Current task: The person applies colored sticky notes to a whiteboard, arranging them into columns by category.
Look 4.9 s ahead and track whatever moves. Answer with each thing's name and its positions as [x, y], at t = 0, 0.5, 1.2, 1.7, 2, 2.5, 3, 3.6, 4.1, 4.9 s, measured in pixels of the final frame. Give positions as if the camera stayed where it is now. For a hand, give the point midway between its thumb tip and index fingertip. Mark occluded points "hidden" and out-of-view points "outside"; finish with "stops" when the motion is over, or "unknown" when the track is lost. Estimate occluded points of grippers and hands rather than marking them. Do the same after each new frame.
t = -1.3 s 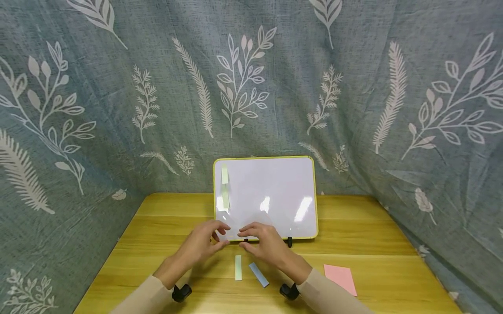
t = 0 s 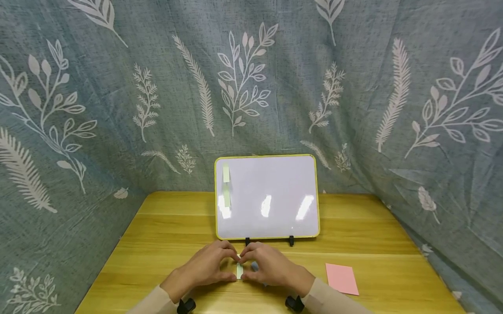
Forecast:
light green sticky note strip: [240, 270] [240, 270] [240, 270] [240, 270] [240, 270] [239, 270] [239, 268] [239, 266] [240, 260] [242, 256]
right hand: [246, 266] [246, 270] [246, 269] [246, 269] [246, 266] [246, 262] [245, 260] [246, 256] [246, 249] [247, 246]

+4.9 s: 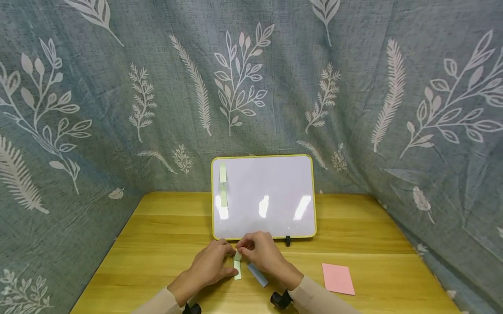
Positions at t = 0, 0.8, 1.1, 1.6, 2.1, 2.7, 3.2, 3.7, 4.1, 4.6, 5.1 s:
light green sticky note strip: [238, 256] [238, 253] [238, 251] [239, 248] [242, 238] [238, 221] [230, 222] [228, 218] stops
left hand: [243, 261] [242, 261] [243, 261] [243, 260] [243, 259] [244, 260] [243, 254] [232, 236] [225, 221] [220, 211] [221, 206]
right hand: [244, 246] [244, 241] [245, 239] [247, 235] [250, 225] [249, 219] [241, 224] [239, 223] [237, 222] stops

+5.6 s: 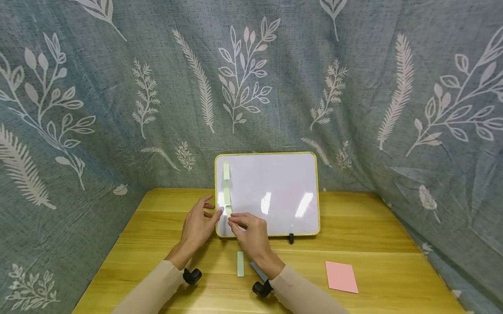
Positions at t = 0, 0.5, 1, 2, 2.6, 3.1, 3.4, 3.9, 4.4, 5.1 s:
left hand: [224, 201] [226, 200] [227, 197] [230, 193] [230, 191] [230, 191] [229, 191] [229, 196] [226, 201] [230, 213]
right hand: [235, 218] [234, 218] [234, 219] [233, 222] [235, 222] [234, 223] [234, 223] [236, 228] [247, 231] [257, 237]

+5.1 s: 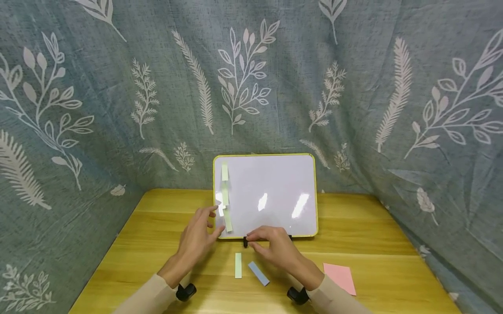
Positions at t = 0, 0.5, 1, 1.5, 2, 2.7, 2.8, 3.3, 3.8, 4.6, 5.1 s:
light blue sticky note strip: [259, 273] [259, 273] [259, 273] [259, 275] [260, 274] [259, 272] [258, 272] [259, 267] [260, 265] [261, 257] [263, 251]
left hand: [228, 214] [238, 234] [248, 254] [252, 264] [254, 267] [255, 267] [255, 267] [257, 263] [263, 260] [267, 263] [267, 263]
right hand: [255, 238] [259, 251] [262, 266] [263, 275] [263, 273] [264, 272] [264, 274] [264, 269] [264, 260] [268, 247] [270, 239]

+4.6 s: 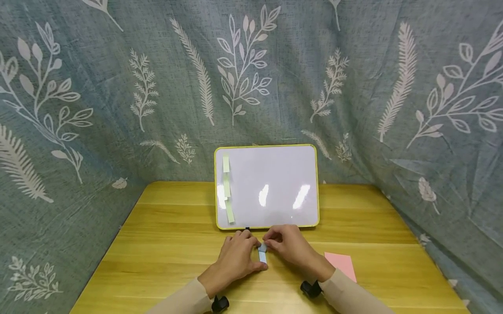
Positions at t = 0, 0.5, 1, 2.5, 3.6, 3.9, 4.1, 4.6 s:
light blue sticky note strip: [263, 248] [265, 242] [270, 235] [264, 178] [249, 161] stops
left hand: [269, 254] [269, 254] [271, 252] [255, 193] [247, 151] stops
right hand: [270, 238] [272, 231] [278, 220] [274, 182] [255, 166] stops

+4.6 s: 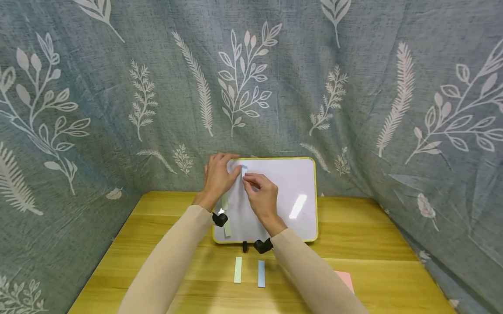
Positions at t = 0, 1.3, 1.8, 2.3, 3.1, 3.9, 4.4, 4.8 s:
left hand: [246, 161] [250, 160] [249, 160] [246, 165] [248, 188] [257, 229] [259, 250] [260, 260]
right hand: [250, 178] [248, 180] [247, 184] [247, 194] [258, 223] [266, 259] [263, 274] [264, 276]

